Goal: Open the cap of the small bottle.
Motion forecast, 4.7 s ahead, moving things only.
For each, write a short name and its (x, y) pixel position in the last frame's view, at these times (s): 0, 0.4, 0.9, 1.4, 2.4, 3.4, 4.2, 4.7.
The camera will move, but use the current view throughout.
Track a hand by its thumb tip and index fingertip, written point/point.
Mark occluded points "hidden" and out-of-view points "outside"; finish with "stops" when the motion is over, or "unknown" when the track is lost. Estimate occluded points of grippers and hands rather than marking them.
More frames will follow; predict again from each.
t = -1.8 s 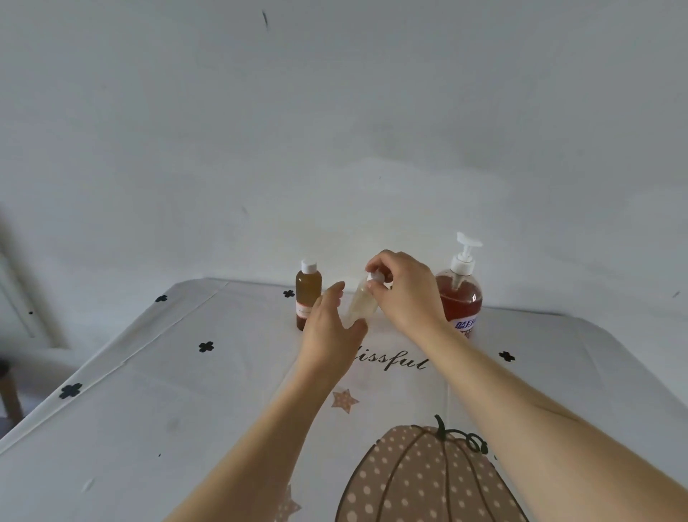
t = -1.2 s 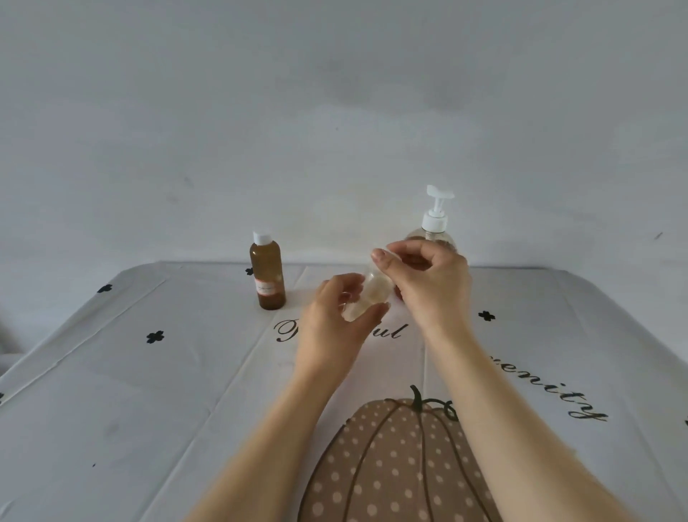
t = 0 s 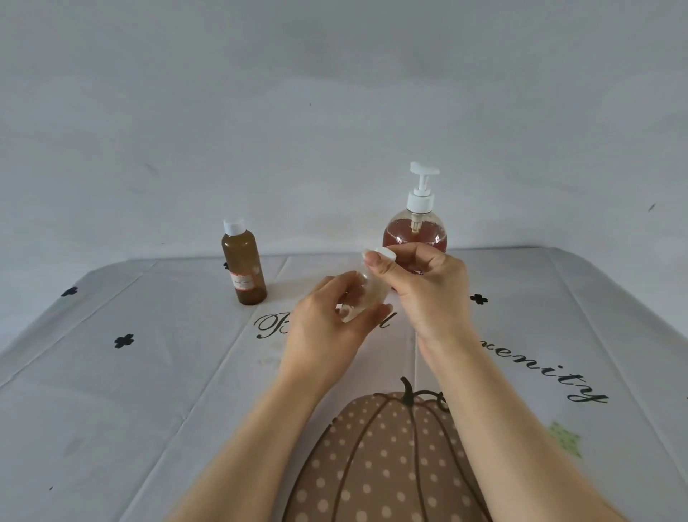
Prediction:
small clear bottle: (363, 293) (363, 292) (359, 296) (356, 294) (357, 295) (356, 294) (355, 293) (352, 281)
left hand: (387, 304)/(372, 290) (385, 303)/(373, 294) (380, 306)/(359, 273) (372, 306)/(351, 270) (376, 306)/(354, 270) (375, 307)/(353, 271) (370, 307)/(349, 270) (372, 291)/(348, 264)
right hand: (365, 253)/(380, 254) (366, 253)/(371, 250) (364, 258)/(380, 229) (367, 265)/(386, 221) (364, 257)/(387, 225) (366, 253)/(378, 230) (379, 265)/(379, 239) (441, 259)/(441, 252)

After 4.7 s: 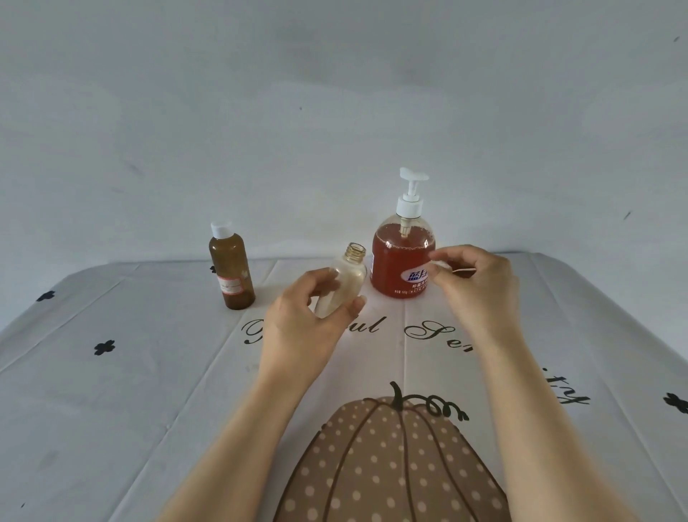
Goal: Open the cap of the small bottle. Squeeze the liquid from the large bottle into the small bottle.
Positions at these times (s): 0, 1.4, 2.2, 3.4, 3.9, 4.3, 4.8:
small clear bottle: (342, 285) (328, 276) (312, 259) (326, 257) stops
large pump bottle of red liquid: (403, 253) (392, 246) (381, 295) (368, 292) (374, 287) (371, 285) (369, 283)
left hand: (362, 295)/(338, 268) (347, 282)/(324, 257) (330, 264)/(306, 240) (347, 269)/(317, 243) (343, 268)/(314, 237) (343, 268)/(313, 249) (334, 267)/(305, 238)
right hand: (429, 263)/(429, 257) (367, 250)/(431, 216) (374, 314)/(388, 239) (379, 195)/(358, 206) (373, 204)/(355, 194) (363, 200)/(359, 227) (369, 206)/(341, 200)

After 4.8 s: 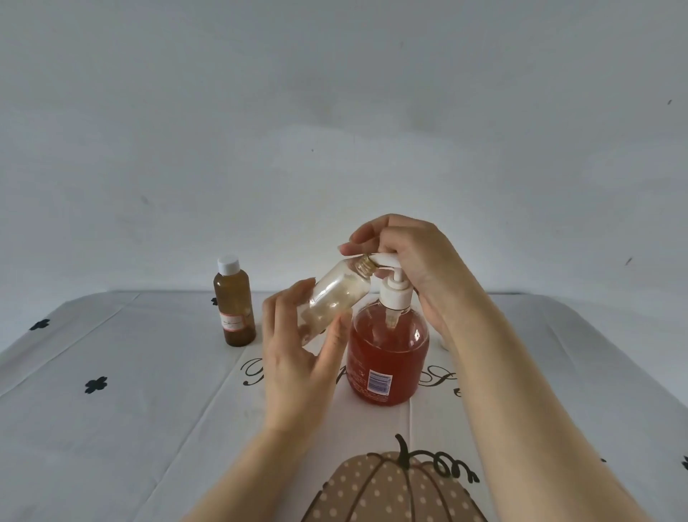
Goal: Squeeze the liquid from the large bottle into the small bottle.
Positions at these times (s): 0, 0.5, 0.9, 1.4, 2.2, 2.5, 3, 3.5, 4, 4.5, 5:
small clear bottle: (335, 296) (336, 298) (329, 305) (328, 309) (331, 303) (327, 312) (330, 304) (326, 310) (326, 299) (325, 310) (328, 300)
large pump bottle of red liquid: (387, 349) (386, 348) (384, 358) stops
left hand: (342, 313)/(313, 280) (349, 311)/(319, 288) (339, 322)/(306, 292) (351, 321)/(314, 297) (344, 318)/(309, 290) (342, 321)/(308, 297) (344, 318)/(309, 295) (342, 322)/(308, 299) (344, 313)/(308, 286) (345, 322)/(307, 297) (344, 312)/(306, 287)
right hand: (379, 250)/(351, 243) (415, 241)/(366, 292) (397, 258)/(362, 292) (387, 264)/(347, 243) (372, 264)/(347, 268) (369, 276)/(337, 272) (369, 244)/(366, 287) (368, 266)/(339, 266) (375, 228)/(352, 276) (377, 264)/(354, 285) (379, 244)/(346, 261)

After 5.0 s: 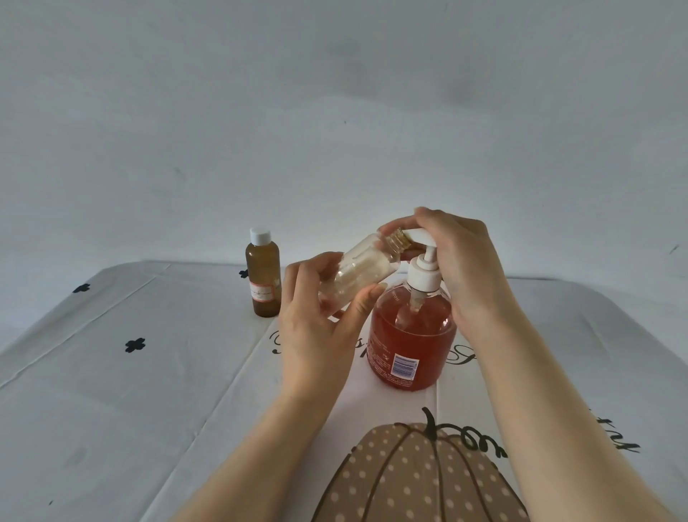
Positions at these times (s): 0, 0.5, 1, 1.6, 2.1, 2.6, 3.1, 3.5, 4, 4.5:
right hand: (415, 215)/(381, 232) (411, 232)/(395, 255) (415, 214)/(389, 242) (409, 232)/(391, 256) (411, 218)/(382, 238) (417, 218)/(382, 234) (411, 234)/(393, 263) (416, 213)/(390, 243) (415, 231)/(399, 262) (419, 205)/(385, 239)

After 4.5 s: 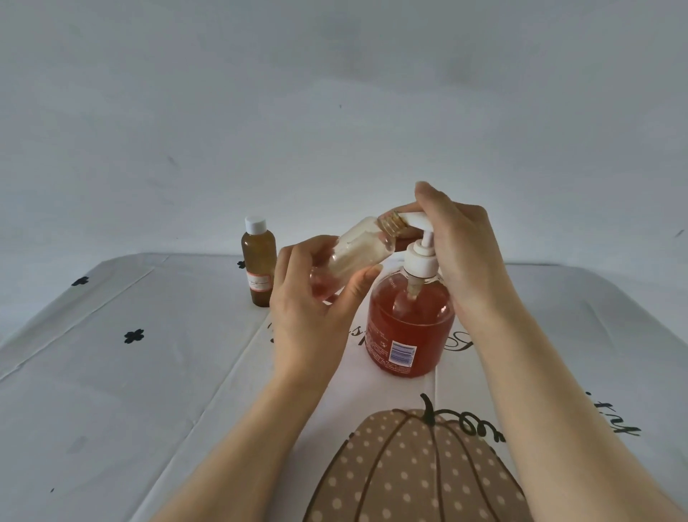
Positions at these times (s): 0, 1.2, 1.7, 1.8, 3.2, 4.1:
right hand: (414, 190)/(381, 226) (413, 195)/(381, 226) (413, 206)/(386, 233) (410, 211)/(384, 238) (414, 215)/(392, 247) (414, 198)/(385, 227)

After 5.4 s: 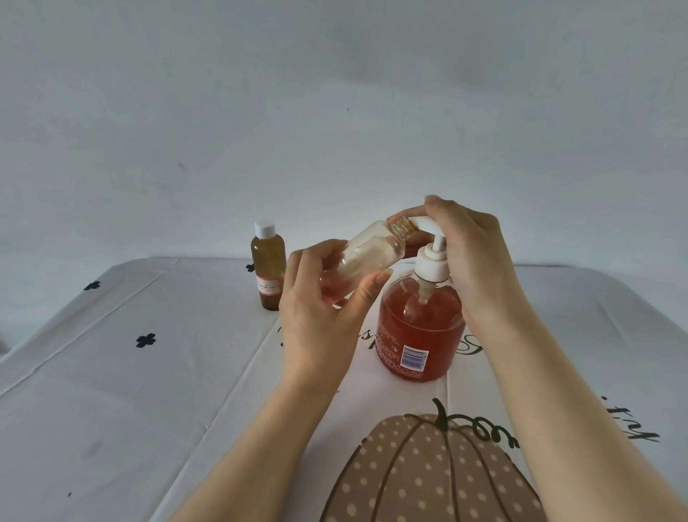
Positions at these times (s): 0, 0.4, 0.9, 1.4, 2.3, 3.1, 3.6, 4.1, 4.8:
right hand: (424, 202)/(396, 225) (423, 225)/(407, 261) (423, 198)/(390, 221) (422, 209)/(397, 239) (429, 206)/(392, 219) (425, 222)/(402, 258) (432, 198)/(393, 227) (426, 222)/(401, 253) (432, 198)/(393, 225)

